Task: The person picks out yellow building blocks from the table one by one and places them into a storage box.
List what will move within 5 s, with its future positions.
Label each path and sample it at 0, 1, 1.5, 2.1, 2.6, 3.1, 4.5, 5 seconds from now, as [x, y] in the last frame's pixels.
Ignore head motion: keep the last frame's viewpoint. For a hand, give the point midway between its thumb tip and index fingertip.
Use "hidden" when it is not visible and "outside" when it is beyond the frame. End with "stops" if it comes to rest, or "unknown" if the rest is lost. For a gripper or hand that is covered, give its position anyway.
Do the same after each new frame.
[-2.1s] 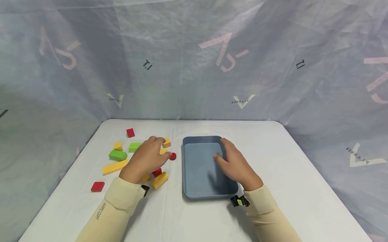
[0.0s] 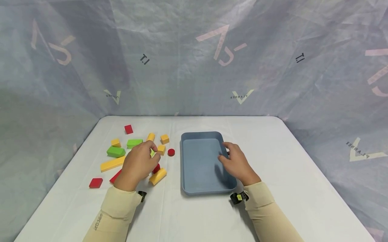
left hand: [157, 154] [160, 149] [161, 148] [159, 150] [160, 152] [163, 151] [164, 153] [167, 151]

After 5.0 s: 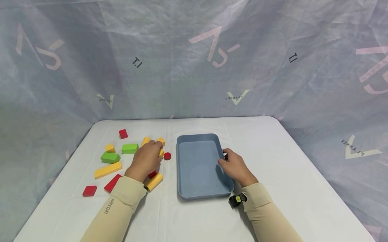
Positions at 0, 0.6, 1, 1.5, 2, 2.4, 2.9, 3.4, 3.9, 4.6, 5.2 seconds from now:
yellow cube block: [161, 153] [166, 151] [172, 151] [176, 151] [183, 153] [187, 157] [192, 162] [193, 167] [193, 171] stops
left hand: [163, 155] [166, 151] [171, 151] [177, 151] [183, 154] [189, 159] [194, 163] [195, 167] [194, 172] stops

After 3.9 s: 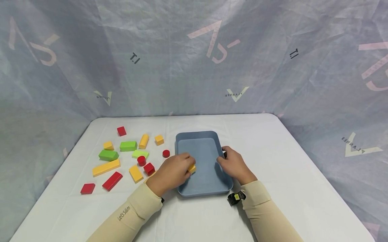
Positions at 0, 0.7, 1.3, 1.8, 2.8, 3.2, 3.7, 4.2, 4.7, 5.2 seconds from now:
left hand: [193, 170] [193, 172] [192, 172] [193, 172] [188, 166] [184, 167] [179, 168] [171, 170] [164, 171] [161, 174]

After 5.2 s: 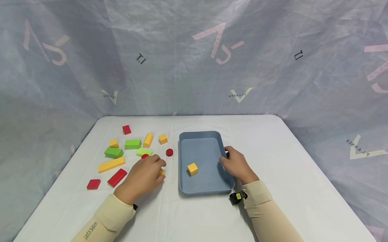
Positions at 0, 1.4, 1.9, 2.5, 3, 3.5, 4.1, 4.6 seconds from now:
yellow cylinder block: [161, 173] [156, 176] [156, 178] [156, 178] [157, 178] [163, 172] [171, 170] [179, 169]
left hand: [164, 172] [156, 179] [156, 179] [157, 179] [157, 178] [162, 173] [169, 171] [177, 169]

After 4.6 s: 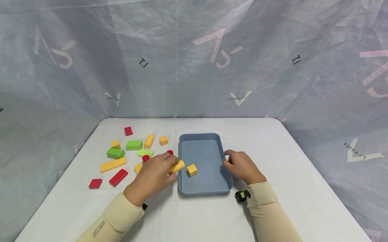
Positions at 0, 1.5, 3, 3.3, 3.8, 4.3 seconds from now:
yellow cylinder block: [177, 167] [192, 171] [193, 179] [193, 179] stops
left hand: [176, 169] [190, 173] [192, 179] stops

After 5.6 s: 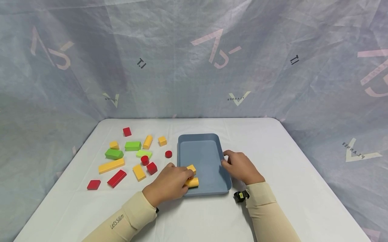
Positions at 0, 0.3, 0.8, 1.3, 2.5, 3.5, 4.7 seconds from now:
left hand: [190, 183] [189, 183] [189, 182] [189, 181] [178, 178] [166, 176] [142, 171]
right hand: [223, 159] [223, 159] [223, 159] [223, 159] [223, 159] [223, 160] [227, 166]

